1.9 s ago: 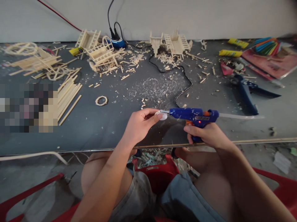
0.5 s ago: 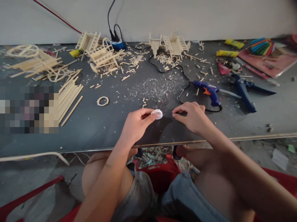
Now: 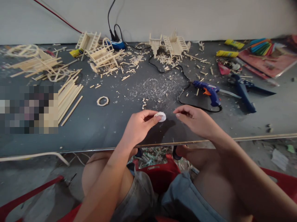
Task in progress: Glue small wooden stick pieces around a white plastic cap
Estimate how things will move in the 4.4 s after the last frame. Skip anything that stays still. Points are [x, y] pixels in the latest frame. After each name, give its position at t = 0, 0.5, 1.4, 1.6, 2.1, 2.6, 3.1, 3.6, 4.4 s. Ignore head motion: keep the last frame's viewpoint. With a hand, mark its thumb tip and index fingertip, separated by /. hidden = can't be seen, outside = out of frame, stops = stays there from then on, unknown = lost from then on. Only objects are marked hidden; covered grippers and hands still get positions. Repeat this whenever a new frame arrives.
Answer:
white plastic cap: [161, 117] [168, 123] [170, 126] [169, 126] [167, 121] stops
small wooden stick piece: [175, 113] [174, 119] [169, 123] [169, 122] [167, 118] stops
left hand: [163, 116]/[161, 115] [169, 123]/[169, 122] [171, 125]/[172, 124] [171, 124]/[172, 122] [169, 122]/[169, 120] stops
right hand: [176, 115]/[174, 114] [175, 121]/[176, 119] [172, 125]/[172, 123] [172, 125]/[172, 122] [172, 121]/[170, 119] [173, 122]/[171, 121] [174, 123]/[172, 122] stops

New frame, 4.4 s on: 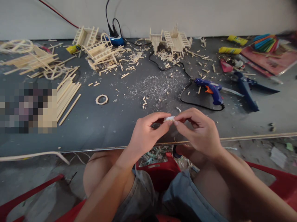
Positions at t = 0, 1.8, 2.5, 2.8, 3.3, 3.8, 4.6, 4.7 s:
white plastic cap: [170, 119] [166, 120] [166, 116] stops
blue hot glue gun: [211, 86] hidden [226, 79] [211, 95] [204, 114] [203, 115] [203, 115] [205, 114]
left hand: [171, 122]/[171, 117] [162, 114]/[167, 117] [163, 111]/[167, 113] stops

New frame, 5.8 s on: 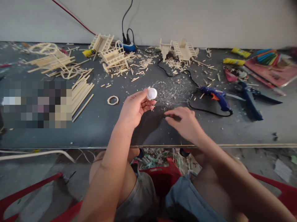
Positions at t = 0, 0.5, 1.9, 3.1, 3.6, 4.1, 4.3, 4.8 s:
white plastic cap: [152, 94] [148, 92] [182, 120] [182, 121] [181, 120] stops
small wooden stick piece: hidden [153, 108] [186, 117] [184, 117] [183, 116] stops
left hand: [149, 89]/[152, 93] [146, 87]/[148, 92] [181, 117]/[181, 117] [182, 119]/[181, 118] [181, 118]/[181, 115] [179, 120]/[180, 114] [178, 119]/[180, 115] [178, 121]/[180, 115]
right hand: [167, 117]/[164, 115] [156, 109]/[153, 107] [188, 119]/[185, 118] [187, 120]/[185, 117] [184, 120]/[182, 115] [184, 121]/[184, 115] [184, 120]/[184, 116] [183, 121]/[182, 118]

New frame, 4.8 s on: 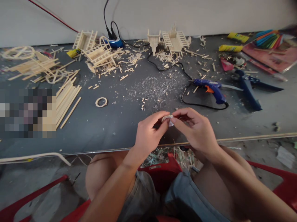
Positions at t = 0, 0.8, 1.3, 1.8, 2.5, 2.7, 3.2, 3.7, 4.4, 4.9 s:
white plastic cap: [169, 121] [169, 122] [169, 121] [171, 120] [170, 123] [172, 122] [174, 123] [176, 116] [164, 120] [162, 124]
left hand: [168, 121]/[170, 114] [167, 120]/[170, 116] [168, 120]/[168, 112] [162, 114]/[160, 113] [159, 113]/[162, 114] [161, 114]/[162, 116] [166, 117]/[161, 119] [169, 117]/[167, 107] [166, 122]/[165, 118] [166, 123]/[167, 127]
right hand: [173, 120]/[172, 117] [172, 120]/[171, 118] [170, 120]/[168, 117] [172, 118]/[170, 116] [172, 120]/[170, 118] [174, 120]/[171, 118] [176, 119]/[173, 118] [179, 114]/[176, 112] [217, 93]/[224, 88] [211, 97]/[213, 98]

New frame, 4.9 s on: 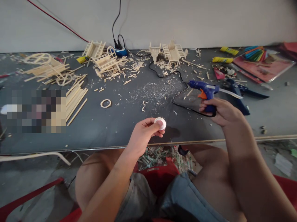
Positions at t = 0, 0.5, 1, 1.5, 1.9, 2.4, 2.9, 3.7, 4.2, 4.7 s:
white plastic cap: [160, 123] [156, 122] [155, 121] [155, 121] [156, 121] [156, 121] [157, 122] [163, 129] [164, 133] [165, 133]
blue hot glue gun: [206, 89] [212, 93] [197, 114] [191, 119] [191, 119] [192, 119] [204, 101] [197, 96] stops
left hand: [164, 122]/[164, 126] [159, 120]/[158, 125] [159, 120]/[158, 124] [159, 119]/[158, 124] [159, 119]/[159, 124] [159, 119]/[159, 124] [159, 119]/[160, 126] [166, 126]/[165, 131] [169, 131]/[166, 135] [168, 131]/[166, 135]
right hand: [203, 101]/[205, 102] [204, 105]/[201, 100] [187, 122]/[189, 128] [180, 129]/[188, 138] [179, 129]/[185, 135] [180, 129]/[186, 138] [203, 104]/[194, 108] [196, 100]/[196, 96] [149, 106]/[148, 107] [142, 107]/[143, 111]

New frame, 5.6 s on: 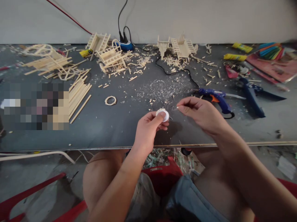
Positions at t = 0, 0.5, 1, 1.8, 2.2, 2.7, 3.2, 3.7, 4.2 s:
white plastic cap: [162, 115] [169, 115] [168, 114] [169, 117] [170, 118] [170, 118] [168, 117] [169, 118] [172, 120]
small wooden stick piece: [177, 107] [177, 116] [176, 115] [179, 113] [177, 113] [176, 114] [173, 113] [173, 115] [176, 119]
left hand: [166, 113]/[166, 118] [173, 112]/[173, 115] [173, 111]/[173, 115] [173, 114]/[172, 116] [174, 114]/[173, 117] [175, 115]/[173, 118] [172, 114]/[170, 114] [172, 117]/[172, 116] [173, 120]/[176, 119]
right hand: [178, 107]/[177, 106] [177, 115]/[175, 115] [177, 116]/[174, 114] [180, 115]/[182, 113] [179, 115]/[181, 114] [178, 116]/[180, 116] [174, 120]/[175, 109] [174, 121]/[173, 116] [179, 121]/[178, 119]

